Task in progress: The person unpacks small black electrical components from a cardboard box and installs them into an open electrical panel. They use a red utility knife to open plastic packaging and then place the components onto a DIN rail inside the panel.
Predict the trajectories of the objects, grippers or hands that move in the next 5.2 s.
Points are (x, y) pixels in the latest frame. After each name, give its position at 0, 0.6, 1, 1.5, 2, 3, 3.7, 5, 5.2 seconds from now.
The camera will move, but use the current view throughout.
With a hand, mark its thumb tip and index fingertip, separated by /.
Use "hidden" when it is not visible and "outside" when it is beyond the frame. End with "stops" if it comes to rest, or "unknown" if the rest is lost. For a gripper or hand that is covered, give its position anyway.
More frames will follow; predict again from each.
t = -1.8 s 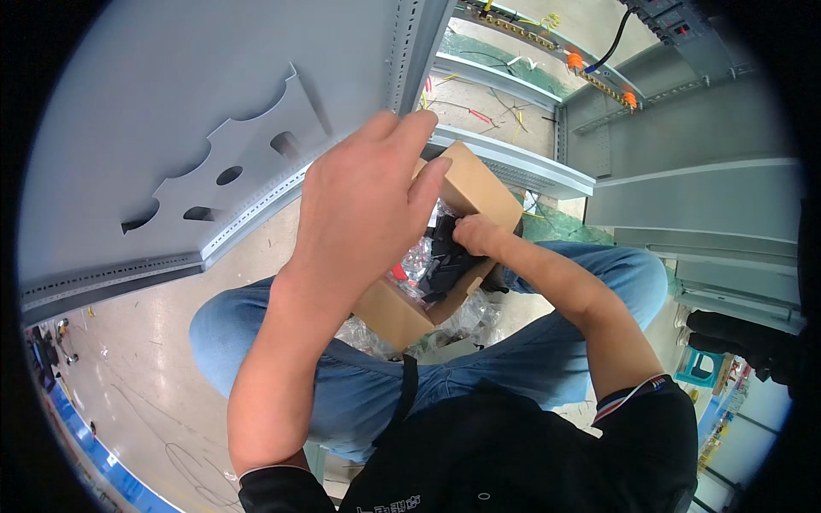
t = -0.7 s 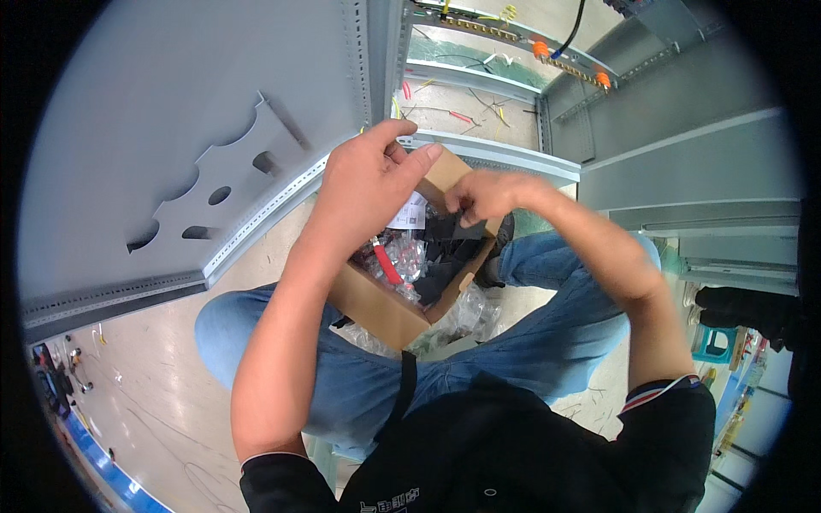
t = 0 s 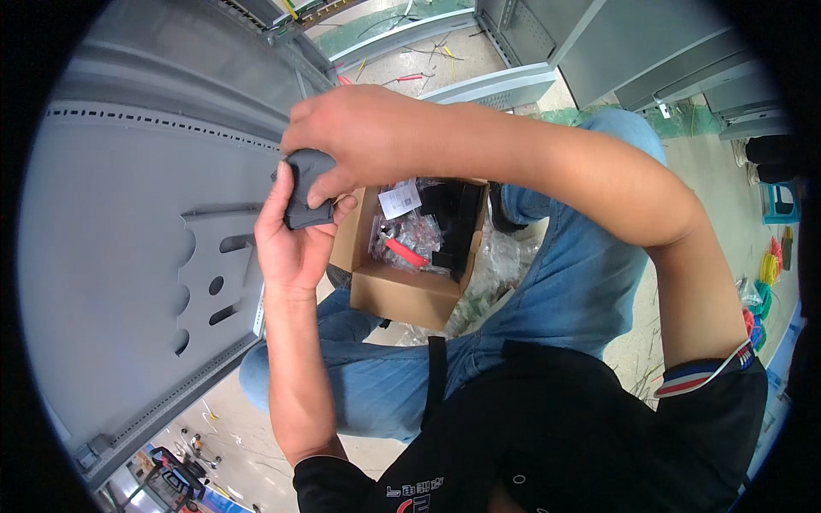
stack of black insulating plates: (305, 190) (297, 174) (283, 155) (288, 171) (323, 173) (311, 177) (317, 178) (315, 172) (291, 179)
left hand: (277, 166)/(311, 150) (282, 169)/(305, 144) (283, 171)/(275, 135) (289, 168)/(279, 137) (322, 161)/(311, 142) (301, 154)/(305, 141) (308, 157)/(312, 143) (275, 152)/(312, 131) (236, 171)/(294, 133)
right hand: (320, 194)/(294, 151) (307, 154)/(317, 122) (292, 133)/(287, 123) (309, 166)/(307, 140) (348, 192)/(347, 159) outside outside outside (300, 121)/(299, 93)

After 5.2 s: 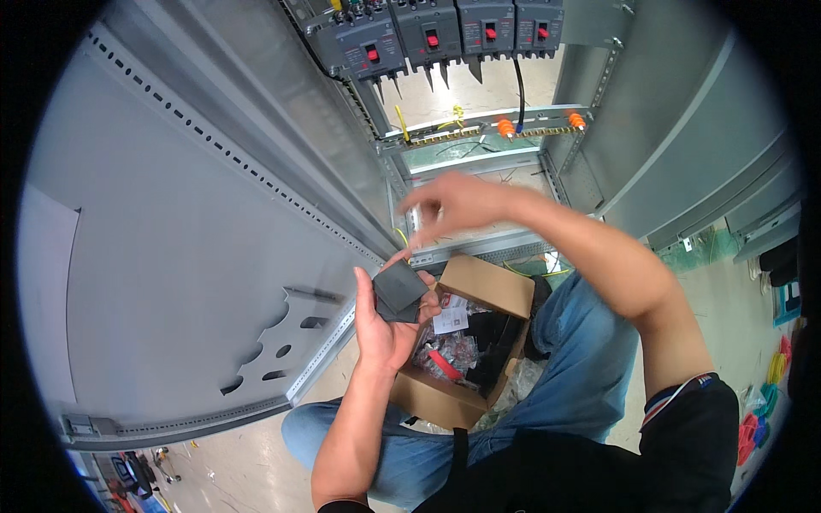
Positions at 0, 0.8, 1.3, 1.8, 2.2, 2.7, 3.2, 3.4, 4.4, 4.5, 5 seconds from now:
stack of black insulating plates: (399, 291) (412, 298) (406, 302) (416, 301) (422, 301) (420, 305) (414, 301) (413, 298) (417, 295) stops
black insulating plate: hidden (433, 256) (451, 154) (531, 72) (513, 65) (484, 63) stops
left hand: (356, 269)/(408, 253) (386, 273)/(418, 257) (381, 263)/(417, 274) (395, 265)/(427, 277) (402, 264)/(431, 276) (401, 270)/(431, 281) (391, 264)/(425, 277) (387, 261)/(429, 272) (381, 264)/(422, 266) (382, 265)/(423, 267) (414, 266)/(422, 260)
right hand: (417, 247)/(413, 216) (421, 253)/(405, 244) (436, 159)/(434, 164) (506, 78)/(502, 75) (490, 72)/(491, 67) (484, 65)/(484, 75) (480, 62)/(478, 64) (473, 109)/(487, 117) (437, 294)/(430, 271) (438, 291)/(440, 269) (421, 254)/(415, 245)

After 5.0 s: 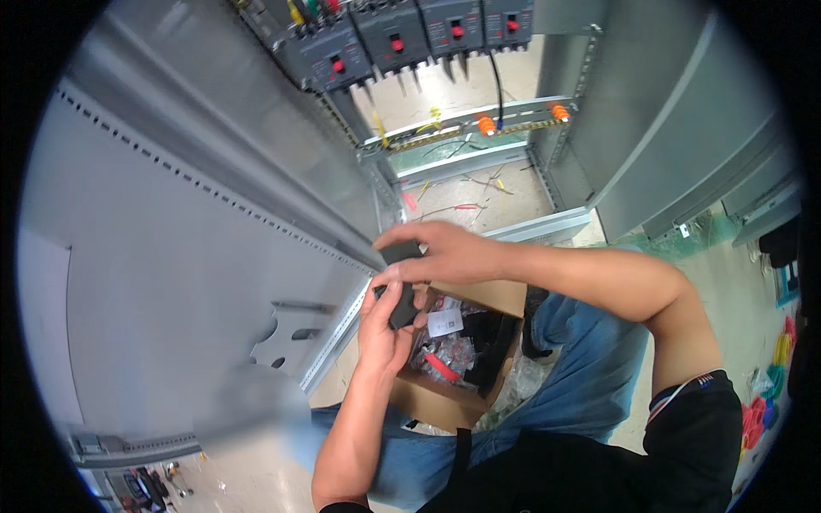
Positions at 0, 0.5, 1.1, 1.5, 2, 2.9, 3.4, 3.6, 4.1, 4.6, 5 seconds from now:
black insulating plate: (402, 253) (515, 71) (502, 62) (493, 55) (490, 55) stops
black insulating plate: hidden hidden hidden hidden hidden hidden (400, 281) (418, 281) (521, 67) (511, 60) (507, 53)
left hand: (390, 280)/(398, 272) (374, 278)/(407, 279) (380, 276)/(413, 279) (384, 276)/(415, 280) (385, 276)/(417, 277) (368, 290)/(382, 276) (382, 288)/(392, 281) (394, 284)/(406, 280) (397, 283)/(415, 282) (402, 284)/(418, 284) (400, 288)/(417, 289)
right hand: (393, 268)/(389, 258) (494, 72)/(494, 79) (485, 64)/(486, 70) (475, 61)/(476, 70) (470, 61)/(477, 70) (403, 291)/(408, 269) (409, 296)/(405, 285) (406, 299)/(388, 284) (505, 67)/(506, 71) (499, 61)/(502, 64) (492, 57)/(498, 66)

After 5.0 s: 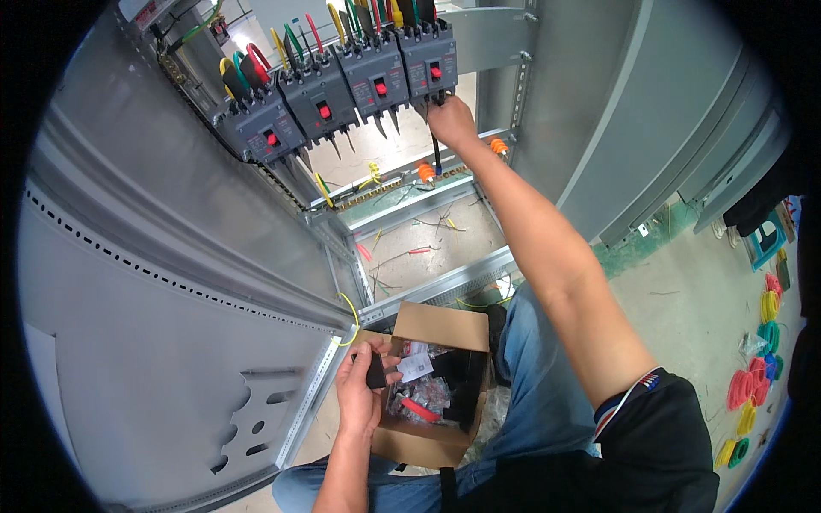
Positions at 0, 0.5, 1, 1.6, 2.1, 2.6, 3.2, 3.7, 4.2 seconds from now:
open cardboard box: (430, 385) (430, 385) (430, 385) (430, 385) (430, 385) (423, 390) (432, 381) (391, 396) (330, 424)
stack of black insulating plates: (373, 369) (378, 366) (372, 388) (356, 401) (361, 412) (358, 460) (313, 490) (175, 511) (149, 463)
left hand: (361, 346)/(378, 344) (367, 341)/(384, 341) (366, 363)/(381, 359) (360, 386)/(367, 376) (374, 410)/(382, 399) (367, 453)/(377, 442) (317, 490)/(325, 479) (166, 498)/(148, 491) (143, 454)/(141, 450)
right hand: (427, 102)/(434, 110) (423, 110)/(429, 111) (431, 159)/(446, 148) (465, 228)/(474, 220) (471, 282)/(480, 266) (457, 342)/(469, 325) (499, 356)/(509, 337) (456, 387)/(461, 381) (382, 415)/(392, 406)

